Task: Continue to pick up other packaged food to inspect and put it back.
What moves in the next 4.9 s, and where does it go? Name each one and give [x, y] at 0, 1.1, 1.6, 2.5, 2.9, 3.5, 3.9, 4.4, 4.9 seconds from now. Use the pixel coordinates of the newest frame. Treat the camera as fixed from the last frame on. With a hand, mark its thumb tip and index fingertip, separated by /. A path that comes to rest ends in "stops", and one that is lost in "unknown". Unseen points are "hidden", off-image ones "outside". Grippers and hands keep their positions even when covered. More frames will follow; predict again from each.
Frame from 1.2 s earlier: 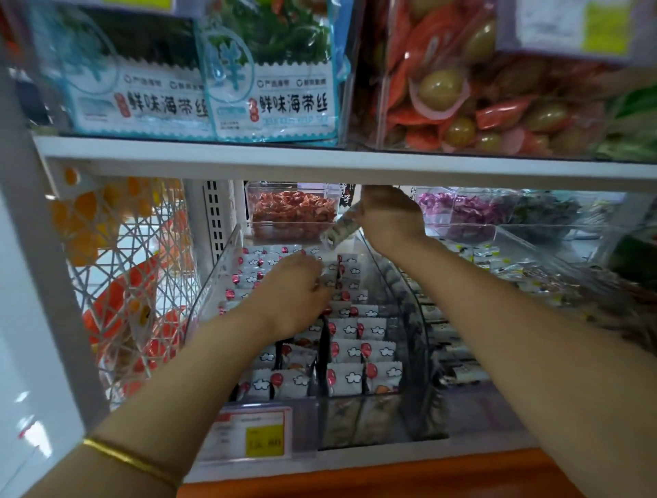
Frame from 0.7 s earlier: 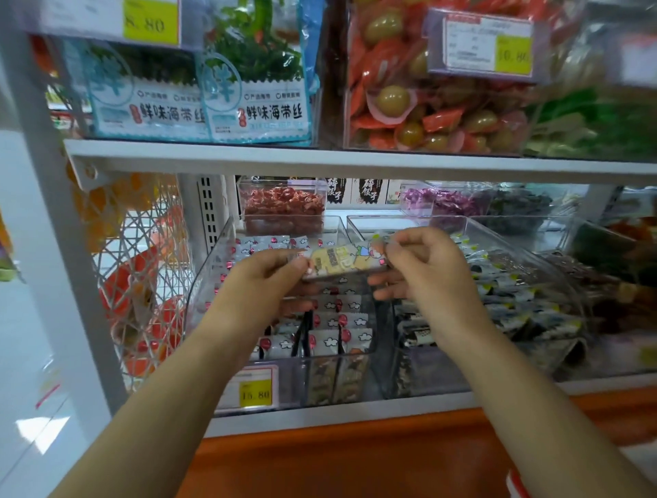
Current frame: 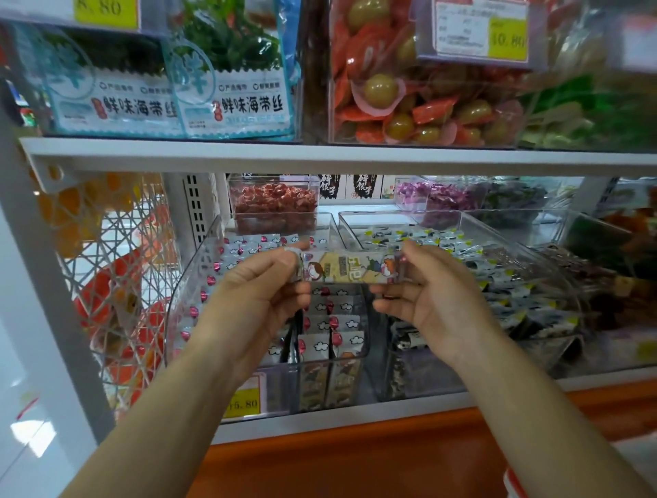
small cartoon-printed snack packet: [347, 267] [352, 295] [346, 285] [327, 264] [379, 230] [390, 228] [374, 215] hidden hidden
left hand: [295, 256]/[311, 254] [330, 279]/[315, 297] [327, 284]/[326, 261] [294, 255]/[310, 257] [316, 209]/[320, 220] [331, 247]/[320, 233] [328, 248]/[323, 255] [297, 235]/[289, 241] [303, 244]/[305, 247]
right hand: [397, 244]/[395, 257] [370, 261]/[370, 276] [373, 258]/[371, 280] [373, 250]/[353, 256] [398, 225]/[396, 226] [403, 221]/[406, 233] [383, 211]/[390, 214] [324, 224]/[318, 206] [333, 231]/[322, 226]

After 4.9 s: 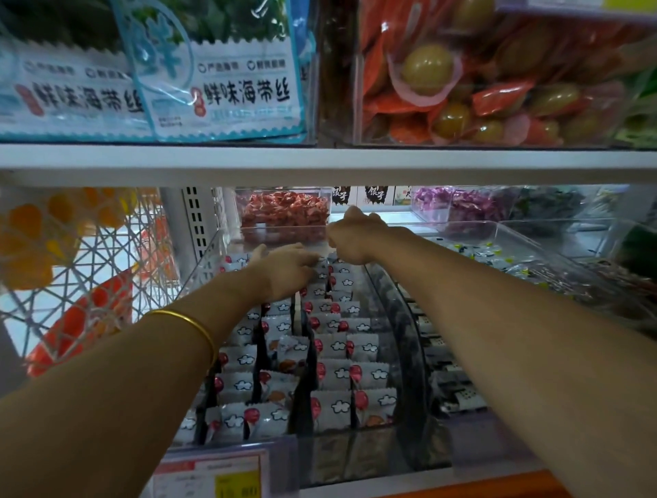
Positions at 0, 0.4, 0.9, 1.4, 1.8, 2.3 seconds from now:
left hand: [315, 263]/[317, 266] [319, 265]/[322, 255] [315, 266]/[314, 272] [316, 260]/[315, 258] [330, 290]/[324, 278] [331, 335]/[329, 295]
right hand: [349, 247]/[337, 241] [341, 245]/[333, 233] [343, 245]/[333, 239] [346, 246]/[335, 247] [349, 272]/[339, 269] [376, 285]/[353, 274]

